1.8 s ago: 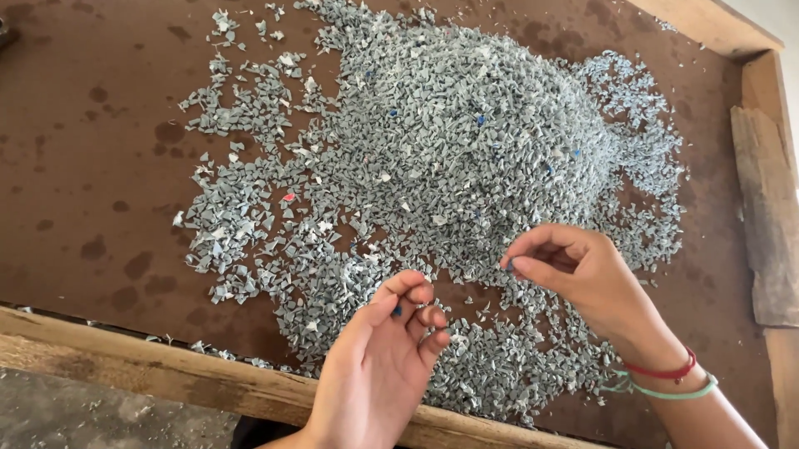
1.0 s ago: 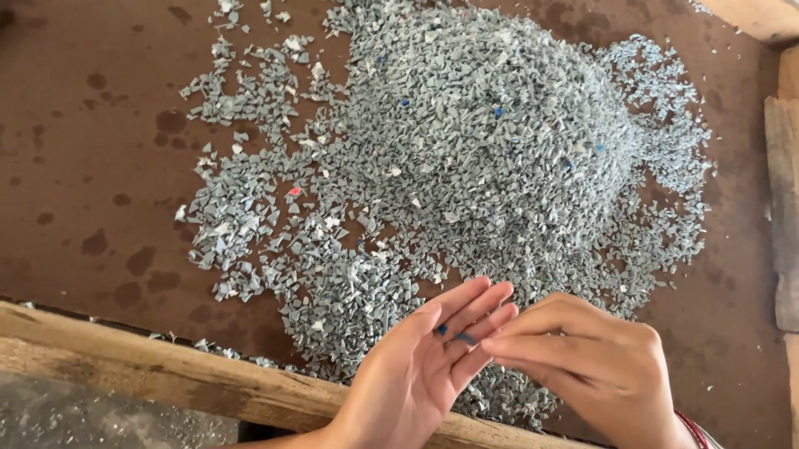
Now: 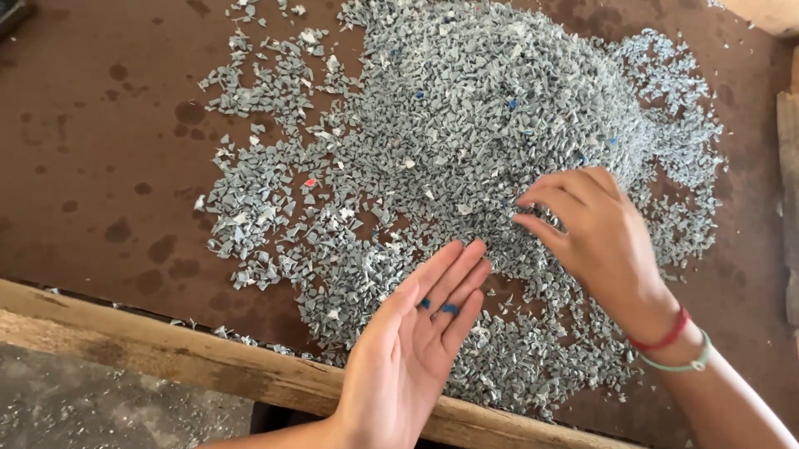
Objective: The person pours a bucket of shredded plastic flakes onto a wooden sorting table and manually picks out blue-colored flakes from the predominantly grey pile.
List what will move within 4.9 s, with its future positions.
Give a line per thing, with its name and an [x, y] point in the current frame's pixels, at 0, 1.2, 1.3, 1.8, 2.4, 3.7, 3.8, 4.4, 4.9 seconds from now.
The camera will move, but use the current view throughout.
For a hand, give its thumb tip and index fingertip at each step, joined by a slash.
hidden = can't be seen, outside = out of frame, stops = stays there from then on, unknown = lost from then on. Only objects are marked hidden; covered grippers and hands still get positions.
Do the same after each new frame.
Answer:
small blue plastic flake: [424, 303] [456, 313] [462, 316] [408, 293] [314, 266] [318, 267] [314, 268] [326, 264] [319, 267]
curved blue plastic flake: [451, 308] [477, 321] [485, 326] [437, 295] [344, 260] [350, 262] [345, 264] [356, 260] [349, 265]
tiny blue plastic flake: hidden [512, 297] [502, 315] [433, 297] [338, 262] [345, 264] [340, 266] [351, 262] [343, 267]
left hand: [413, 275]/[457, 241] [449, 293]/[490, 256] [459, 296]/[503, 264] [403, 267]/[446, 227] [288, 246]/[329, 188] [293, 247]/[338, 192] [290, 248]/[335, 192] [302, 244]/[346, 190] [294, 247]/[343, 191]
right hand: [517, 225]/[525, 200] [519, 300]/[514, 292] [509, 321]/[500, 308] [694, 213]/[670, 216] [496, 283]/[480, 232] [441, 312]/[427, 212] [439, 329]/[405, 231] [508, 353]/[477, 289] [469, 224]/[466, 208]

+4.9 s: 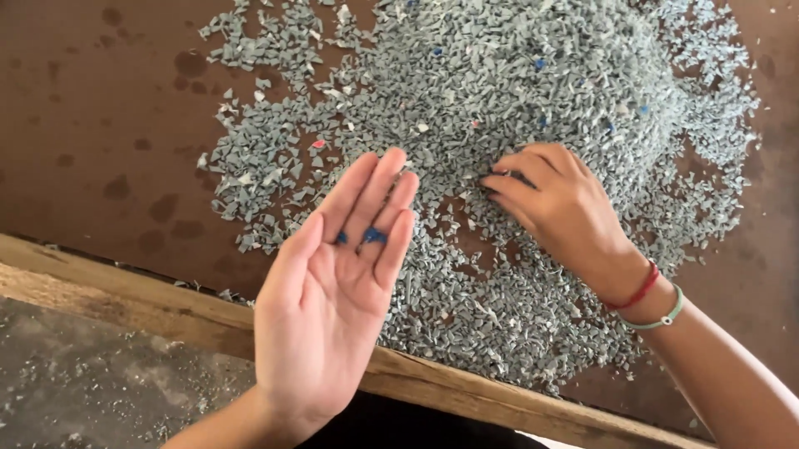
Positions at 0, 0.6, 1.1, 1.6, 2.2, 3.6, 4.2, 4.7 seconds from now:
small blue plastic flake: [342, 237] [349, 241] [364, 252] [450, 280] [444, 279] [459, 290] [458, 294] [451, 296]
curved blue plastic flake: [375, 236] [382, 241] [395, 253] [472, 285] [470, 282] [488, 296] [487, 299] [481, 299]
tiny blue plastic flake: [368, 238] [376, 242] [390, 254] hidden hidden hidden hidden hidden
blue plastic chip: hidden hidden [515, 201] [491, 269] [471, 276] [489, 282] [488, 287] [481, 286]
left hand: [316, 215]/[370, 155] [325, 217]/[381, 162] [351, 225]/[399, 176] [448, 253]/[488, 223] [436, 250]/[486, 219] [454, 264]/[504, 228] [449, 266]/[503, 235] [443, 268]/[497, 233]
right hand: [492, 199]/[491, 182] [491, 195]/[495, 179] [516, 200]/[509, 209] [497, 263]/[504, 265] [557, 252]/[550, 246] [507, 280]/[510, 270] [574, 289]/[566, 274] [586, 288]/[565, 257]

